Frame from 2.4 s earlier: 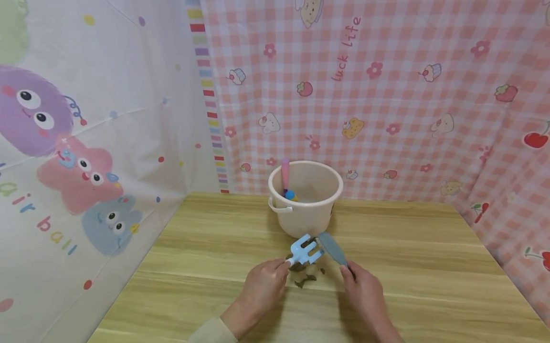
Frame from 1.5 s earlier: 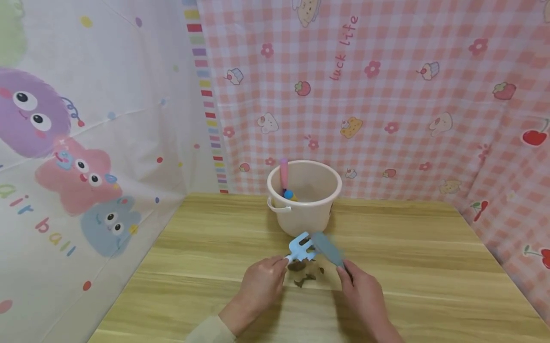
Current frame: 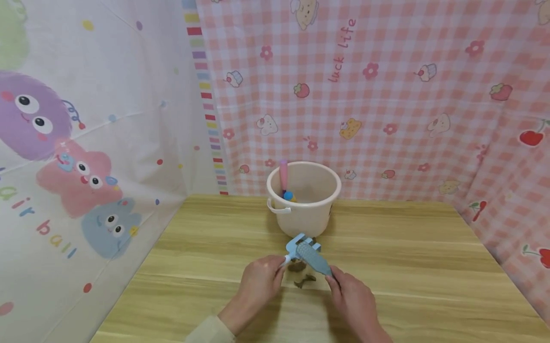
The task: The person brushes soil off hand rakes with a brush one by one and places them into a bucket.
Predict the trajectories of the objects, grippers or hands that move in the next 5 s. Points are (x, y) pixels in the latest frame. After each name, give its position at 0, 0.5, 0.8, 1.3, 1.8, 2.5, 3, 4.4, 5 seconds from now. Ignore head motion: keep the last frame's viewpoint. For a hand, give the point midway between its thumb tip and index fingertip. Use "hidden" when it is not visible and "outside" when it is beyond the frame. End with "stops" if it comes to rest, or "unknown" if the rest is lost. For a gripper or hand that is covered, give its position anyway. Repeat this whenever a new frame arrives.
gray-blue cleaning brush: (319, 263) (328, 257) (318, 264) (319, 262) (320, 259) (329, 256) (318, 259) (329, 256) (318, 259)
right hand: (324, 269) (331, 264) (323, 269) (324, 268) (324, 266) (333, 262) (325, 265) (330, 264) (323, 263)

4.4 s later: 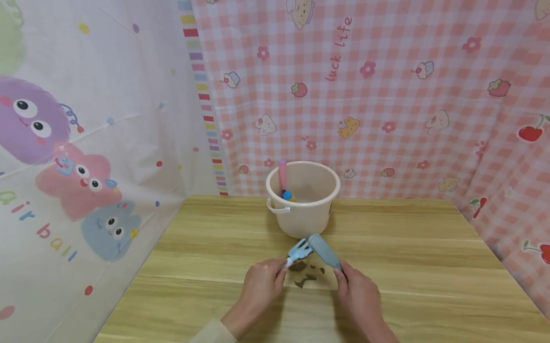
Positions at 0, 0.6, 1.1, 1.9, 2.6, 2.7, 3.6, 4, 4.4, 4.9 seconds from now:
light blue hand rake: (293, 256) (293, 254) (295, 257) (296, 256) (294, 251) (294, 251) (298, 258) (304, 265) stops
gray-blue cleaning brush: (329, 255) (318, 258) (325, 255) (320, 256) (336, 248) (326, 252) (321, 253) (324, 253) (322, 251) (320, 257)
left hand: (285, 260) (285, 256) (285, 260) (287, 258) (284, 258) (284, 258) (288, 261) (293, 265) (294, 270) (291, 266)

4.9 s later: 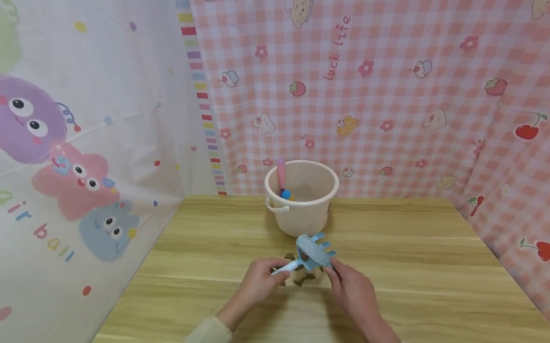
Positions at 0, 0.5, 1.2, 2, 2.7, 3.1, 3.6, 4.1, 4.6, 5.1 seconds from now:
light blue hand rake: (301, 262) (303, 264) (297, 259) (298, 259) (293, 261) (290, 258) (290, 255) (286, 256) (287, 257) (284, 252)
gray-blue cleaning brush: (319, 255) (324, 252) (317, 259) (327, 253) (325, 259) (333, 256) (326, 257) (339, 254) (325, 260) (356, 245)
left hand: (290, 264) (291, 267) (287, 260) (285, 260) (281, 260) (278, 260) (279, 258) (275, 258) (275, 259) (272, 253)
right hand: (324, 259) (329, 256) (321, 263) (331, 259) (329, 263) (337, 261) (331, 262) (340, 259) (330, 266) (358, 251)

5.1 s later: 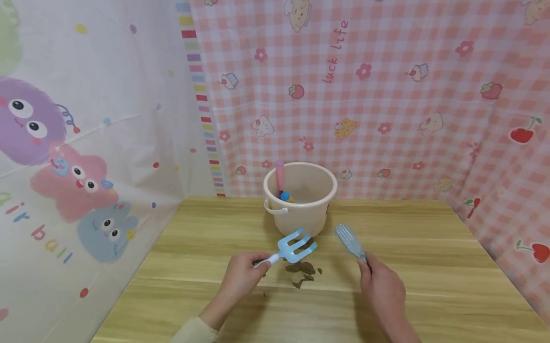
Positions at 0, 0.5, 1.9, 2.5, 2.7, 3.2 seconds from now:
light blue hand rake: (283, 253) (268, 192) (286, 181) (289, 196) (284, 196) (283, 198)
gray-blue cleaning brush: (354, 247) (360, 247) (360, 255) (360, 256) (361, 255) (366, 254)
left hand: (270, 255) (252, 203) (277, 192) (277, 192) (272, 193) (255, 199)
right hand: (356, 253) (362, 253) (362, 261) stops

